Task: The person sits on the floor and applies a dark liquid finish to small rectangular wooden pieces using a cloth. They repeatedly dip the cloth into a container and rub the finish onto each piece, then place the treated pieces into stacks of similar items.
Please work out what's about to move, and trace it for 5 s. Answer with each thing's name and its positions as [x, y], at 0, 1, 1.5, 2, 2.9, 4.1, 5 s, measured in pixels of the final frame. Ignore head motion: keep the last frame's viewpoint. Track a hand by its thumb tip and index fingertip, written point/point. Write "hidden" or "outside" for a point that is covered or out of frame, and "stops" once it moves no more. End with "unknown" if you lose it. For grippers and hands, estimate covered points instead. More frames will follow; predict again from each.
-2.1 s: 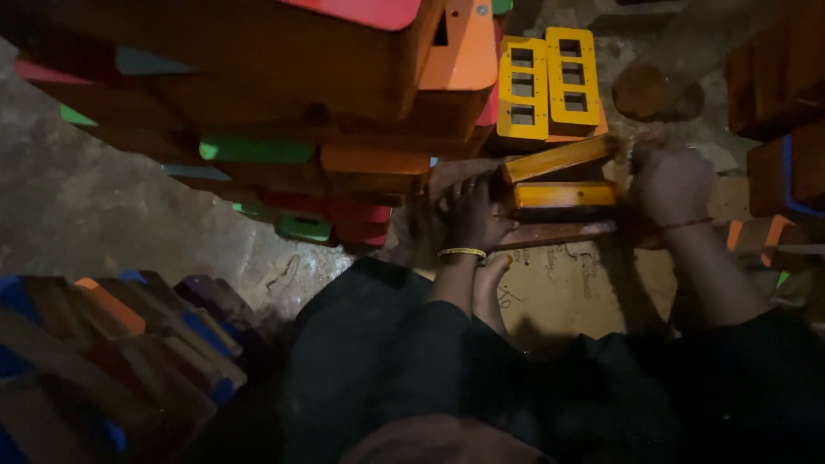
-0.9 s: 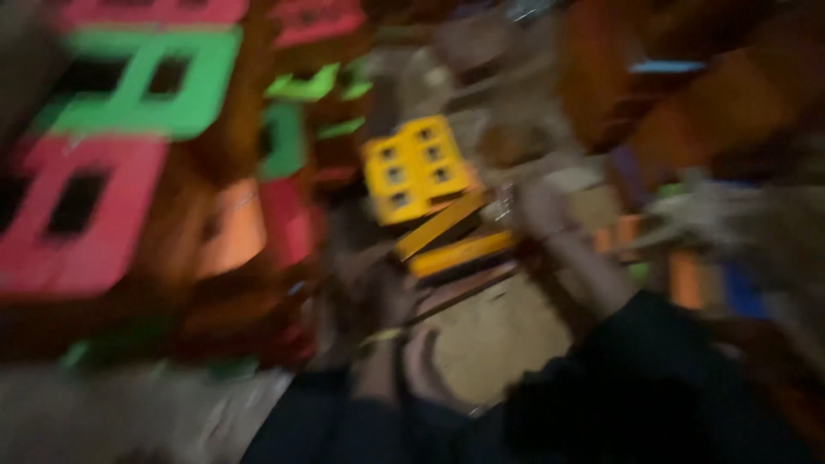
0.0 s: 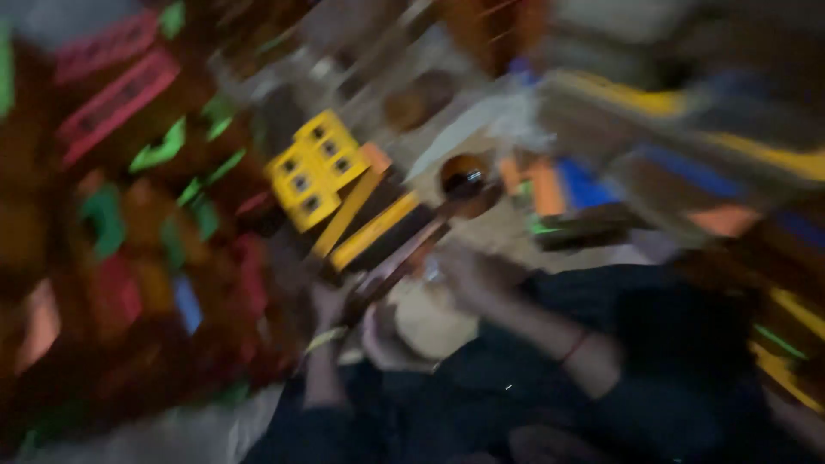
stained cloth wrapped in plastic: [425, 263] [446, 249] [336, 284] [348, 267] [333, 268] [429, 197] [425, 201]
wooden box with green faceplate: [348, 213] [348, 213] [348, 213] [348, 213] [348, 213] [356, 231] [343, 224]
wooden box with purple faceplate: [376, 232] [392, 230] [401, 214] [397, 211] hidden [396, 221] [365, 243]
left hand: [361, 279]/[341, 276] [383, 275]/[308, 250] [381, 270]/[304, 250] [371, 272]/[300, 251] [375, 271]/[302, 257] [383, 224]/[364, 169] [378, 266]/[325, 242]
right hand: [440, 280]/[436, 262] [454, 254]/[449, 243] [343, 282]/[342, 276] [357, 254]/[358, 247] [339, 265]/[343, 247] [444, 202]/[438, 184] [443, 202]/[434, 186]

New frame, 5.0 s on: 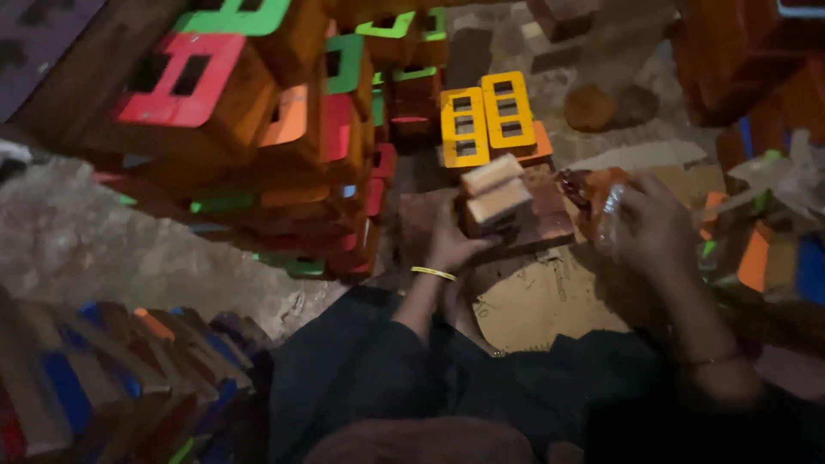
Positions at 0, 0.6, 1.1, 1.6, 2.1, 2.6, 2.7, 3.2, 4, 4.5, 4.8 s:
stained cloth wrapped in plastic: [598, 201] [473, 208] [558, 175] [565, 180] [565, 180] [501, 178] [533, 171] [545, 167] [569, 199] [615, 234] [601, 231]
wooden box with green faceplate: [491, 180] [503, 169] [506, 179] [508, 177] [508, 174] [490, 185] [495, 183] [505, 178] [503, 174] [506, 167] [518, 175]
wooden box with purple faceplate: [499, 209] [501, 214] [526, 202] [528, 200] [529, 195] [514, 207] [519, 202] [528, 198] [514, 202] [508, 195] [514, 200]
left hand: [498, 235]/[463, 187] [507, 235]/[474, 187] [511, 237]/[482, 192] [509, 234]/[481, 188] [507, 235]/[484, 194] [507, 234]/[483, 195] [504, 235]/[478, 192] [511, 231]/[488, 189] [500, 239]/[473, 187] [511, 222]/[458, 140] [507, 219]/[502, 122]
right hand: [617, 212]/[617, 192] [492, 231]/[483, 218] [565, 187]/[562, 179] [575, 195]/[567, 180] [576, 186]/[572, 178] [521, 181]/[510, 175] [544, 172]/[534, 165] [547, 170]/[541, 156] [574, 204]/[582, 189] [617, 251]/[630, 227] [607, 242]/[607, 227]

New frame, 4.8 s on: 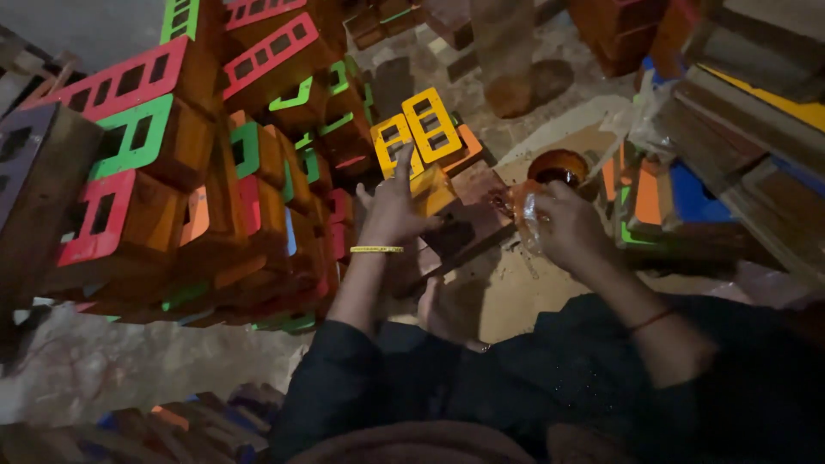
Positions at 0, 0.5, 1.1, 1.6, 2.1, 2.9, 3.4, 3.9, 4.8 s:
stained cloth wrapped in plastic: [525, 209] [476, 198] [465, 186] [475, 201] [493, 178] [411, 228] [447, 201] [467, 179] [534, 170]
wooden box with green faceplate: [429, 184] [435, 203] [427, 204] [429, 206] [432, 197] [450, 195] [432, 205] [438, 202] [448, 195]
wooden box with purple faceplate: [440, 206] [436, 201] [388, 164] [385, 126] [397, 163] [419, 172] [378, 210] [385, 208] [394, 228]
left hand: [440, 225]/[403, 141] [453, 245]/[403, 167] [445, 247]/[395, 169] [443, 248]/[396, 175] [422, 250]/[372, 210] [426, 258]/[393, 212] [430, 260]/[399, 221] [437, 259]/[403, 222] [437, 267]/[409, 222]
right hand: [533, 217]/[529, 202] [484, 211]/[488, 202] [479, 198]/[475, 184] [487, 206]/[486, 195] [487, 189]/[494, 176] [434, 239]/[435, 224] [455, 225]/[459, 213] [468, 188]/[461, 185] [544, 192]/[541, 161]

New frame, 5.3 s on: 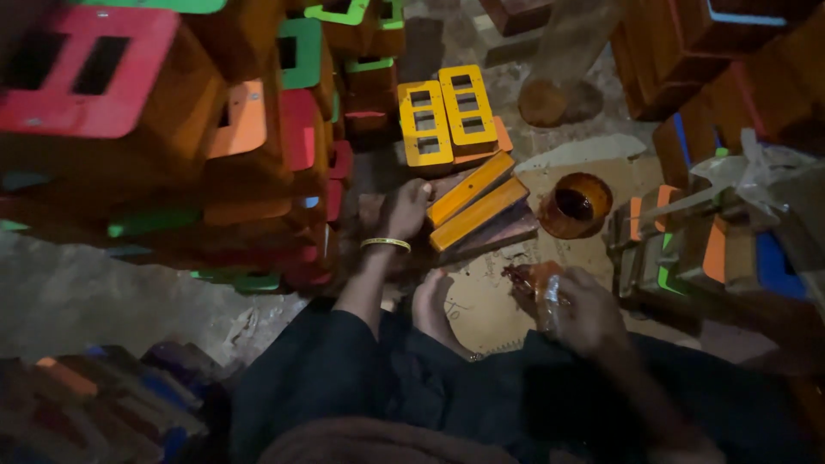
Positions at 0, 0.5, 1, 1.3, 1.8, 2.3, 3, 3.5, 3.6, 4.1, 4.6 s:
stained cloth wrapped in plastic: [539, 289] [529, 281] [521, 284] [517, 285] [555, 265] [545, 267] [562, 263] [563, 261] [558, 260] [545, 266] [522, 270]
wooden box with green faceplate: [469, 188] [486, 198] [496, 123] [479, 87] [479, 95] stops
wooden box with purple faceplate: [480, 215] [480, 215] [480, 215] [480, 215] [480, 215] [550, 334] [544, 314] [518, 145] [513, 131] [559, 129] [559, 129]
left hand: [427, 188]/[427, 189] [453, 204]/[449, 191] [445, 133]/[431, 118] [439, 104]/[432, 92] [464, 206]/[466, 195] [512, 322]/[496, 312] [476, 291]/[467, 288] [434, 150]/[418, 146] [435, 138]/[420, 134] [440, 194]/[432, 183] [735, 252]/[778, 190]
right hand: [553, 303]/[552, 287] [541, 299]/[539, 280] [531, 298]/[529, 277] [529, 298]/[528, 278] [554, 272]/[560, 255] [547, 283]/[554, 264] [557, 275]/[563, 255] [573, 275]/[571, 255] [569, 276]/[568, 256] [543, 277]/[551, 267] [529, 268]/[528, 270]

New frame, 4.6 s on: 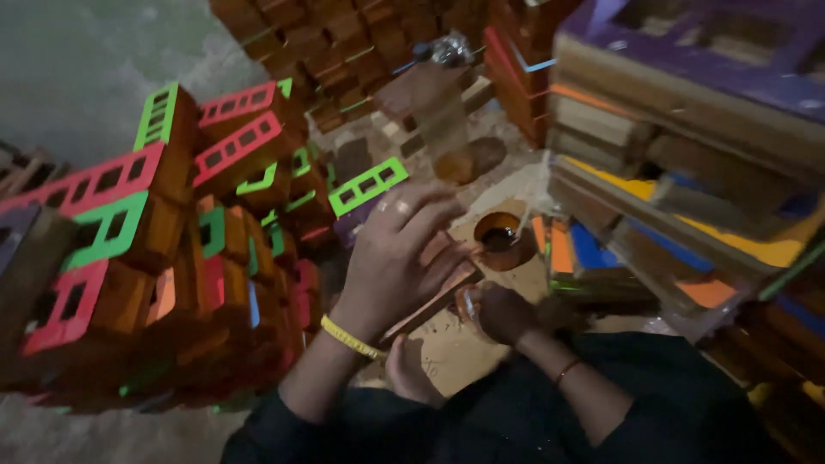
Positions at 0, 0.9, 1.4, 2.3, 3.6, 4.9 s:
stained cloth wrapped in plastic: [467, 304] [475, 296] [477, 309] [473, 303] [482, 288] [509, 224]
wooden box with purple faceplate: [703, 64] [578, 164] [401, 267] [394, 264] [394, 264] [420, 260]
wooden box with yellow faceplate: hidden outside hidden hidden [375, 303] [404, 283]
left hand: [470, 252]/[457, 211] [535, 222]/[532, 149] [386, 291]/[373, 281] unknown
right hand: [469, 300]/[473, 302] [478, 297]/[475, 290] [483, 312]/[481, 302] [471, 301]/[470, 291] [482, 282]/[486, 278] [514, 217]/[521, 210]

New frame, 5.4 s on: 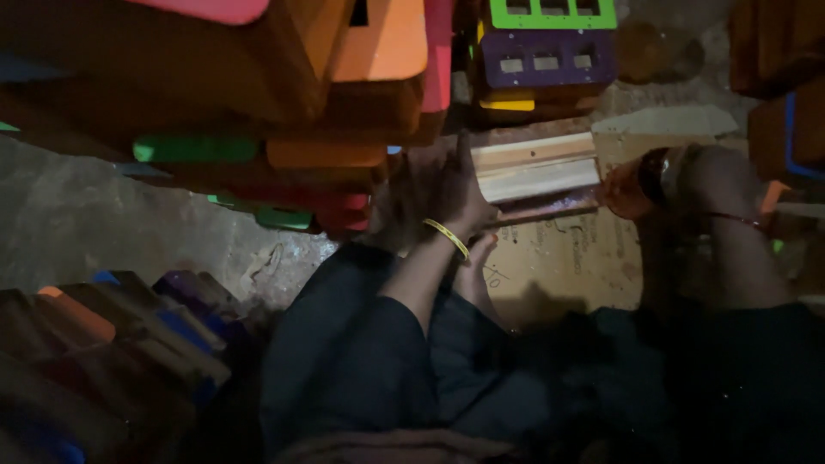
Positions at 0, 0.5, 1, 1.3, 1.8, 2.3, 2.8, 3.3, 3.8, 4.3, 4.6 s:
stained cloth wrapped in plastic: [665, 178] [688, 187] [688, 194] [701, 199] [606, 173] [615, 169] [628, 176] [600, 158] [554, 157] [505, 186] [607, 162]
wooden box with purple faceplate: [532, 152] [542, 148] [539, 151] [539, 158] [538, 156] [543, 155] [550, 149] [545, 156] [521, 162] [563, 152] [549, 159]
wooden box with yellow faceplate: [539, 180] [550, 179] [552, 181] [551, 188] [535, 190] [538, 185] [546, 180] [539, 186] [518, 193] [582, 180] [540, 190]
left hand: [493, 207]/[460, 135] [515, 205]/[475, 126] [526, 210]/[488, 141] [529, 179]/[481, 114] [506, 109]/[483, 93] [511, 108]/[490, 101] [511, 109]/[488, 102] [515, 112]/[495, 117] [513, 118]/[491, 112] [512, 116]/[484, 103] [515, 112]/[495, 119]
right hand: [684, 180]/[690, 168] [703, 172]/[712, 175] [688, 184]/[684, 188] [700, 184]/[701, 185] [620, 178]/[615, 166] [607, 174]/[620, 168] [625, 176]/[629, 171] [600, 170]/[603, 165] [561, 177]/[563, 167] [518, 194]/[518, 186] [601, 176]/[599, 160]

